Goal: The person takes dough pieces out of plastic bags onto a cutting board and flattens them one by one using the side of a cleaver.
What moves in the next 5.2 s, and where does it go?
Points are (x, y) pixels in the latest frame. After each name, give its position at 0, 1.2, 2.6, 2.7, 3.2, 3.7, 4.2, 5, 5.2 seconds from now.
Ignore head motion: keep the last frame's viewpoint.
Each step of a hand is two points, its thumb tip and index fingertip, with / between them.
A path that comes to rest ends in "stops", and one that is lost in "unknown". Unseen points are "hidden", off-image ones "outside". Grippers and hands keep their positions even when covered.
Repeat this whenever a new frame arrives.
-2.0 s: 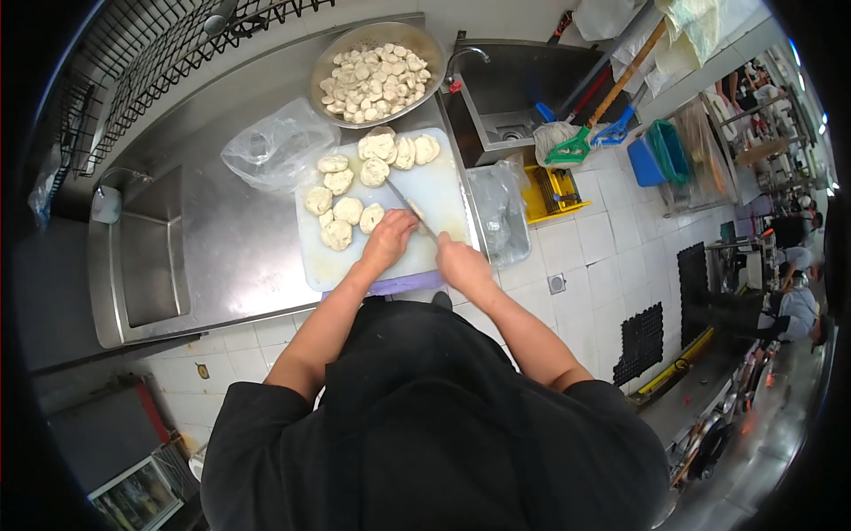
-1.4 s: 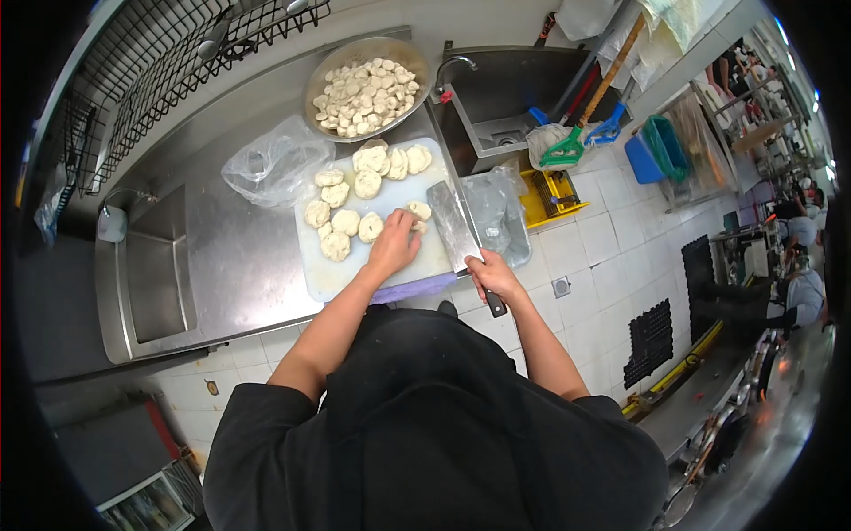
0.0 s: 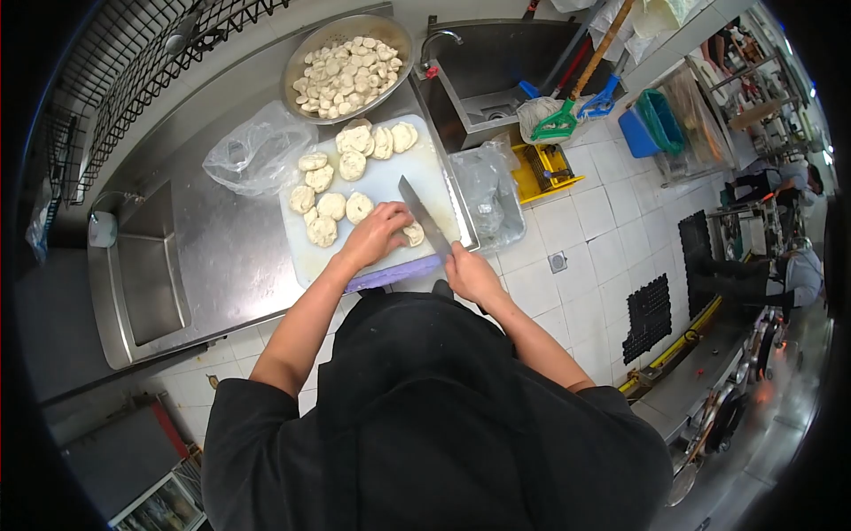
steel cleaver with dark handle: (424, 218) (417, 202) (439, 193) (439, 197) (465, 203) (482, 216) (407, 223) (399, 192) (377, 191)
clear plastic bag: (258, 151) (258, 151) (258, 151) (258, 151) (258, 151) (258, 151) (258, 151) (248, 138) (248, 137)
pale dough piece: (411, 234) (412, 222) (411, 213) (411, 212) (418, 208) (425, 204) (389, 187) (260, 146) (260, 146)
left hand: (404, 234)/(411, 225) (403, 227)/(409, 219) (400, 218)/(403, 199) (400, 217)/(401, 194) (441, 215)/(434, 187) (425, 215)/(421, 203) (386, 199)/(380, 187) (242, 132)/(251, 112) (239, 118)/(247, 97)
right hand: (449, 260)/(455, 256) (442, 256)/(449, 252) (452, 220)/(456, 230) (455, 220)/(458, 233) (491, 226)/(490, 238) (495, 247)/(492, 258) (426, 250)/(426, 257) (418, 225)/(430, 211) (340, 185)/(349, 171)

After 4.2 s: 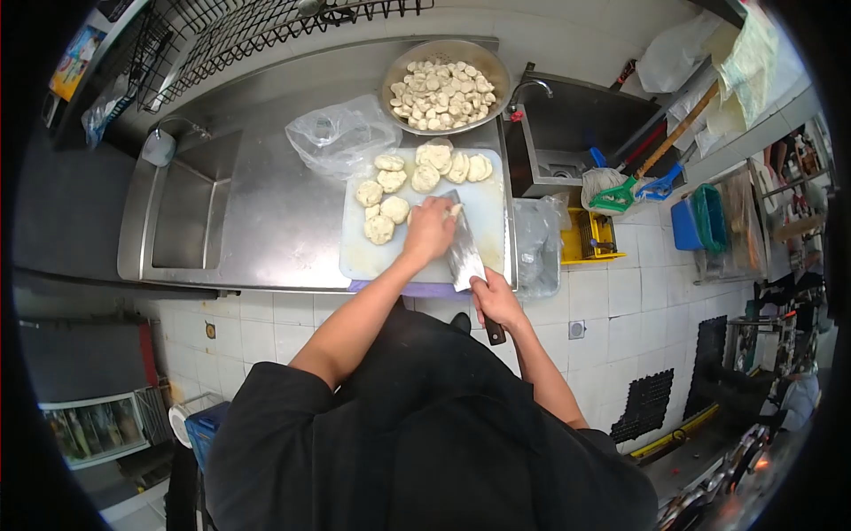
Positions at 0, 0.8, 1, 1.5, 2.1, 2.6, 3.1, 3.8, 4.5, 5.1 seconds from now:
steel cleaver with dark handle: (463, 247) (462, 217) (444, 209) (444, 209) (444, 209) (444, 209) (444, 209) (457, 220) (503, 240) (493, 277)
clear plastic bag: (342, 137) (343, 124) (344, 122) (298, 138) (290, 181) (281, 175) (310, 186) stops
pale dough piece: (453, 210) (343, 130) (343, 130) (314, 145) (292, 181) (278, 179) (306, 192) stops
pale dough piece: (422, 249) (422, 249) (422, 249) (422, 249) (422, 249) (422, 249) (422, 249) (422, 249) (461, 245) (463, 248)
left hand: (449, 219)/(447, 207) (332, 112)/(346, 97) (333, 98)/(346, 81) (264, 117)/(273, 120) (248, 185)/(255, 182) (250, 181)/(246, 177) (286, 222)/(292, 170) (307, 203)/(312, 172) (459, 259)/(459, 245) (464, 252)/(467, 242)
right hand: (471, 277)/(469, 283) (471, 252)/(486, 243) (412, 192)/(425, 183) (320, 134)/(329, 142) (328, 156)/(329, 149) (322, 150)/(321, 131) (340, 188)/(327, 161) (449, 222)/(458, 208) (507, 283)/(509, 290) (501, 313)/(490, 328)

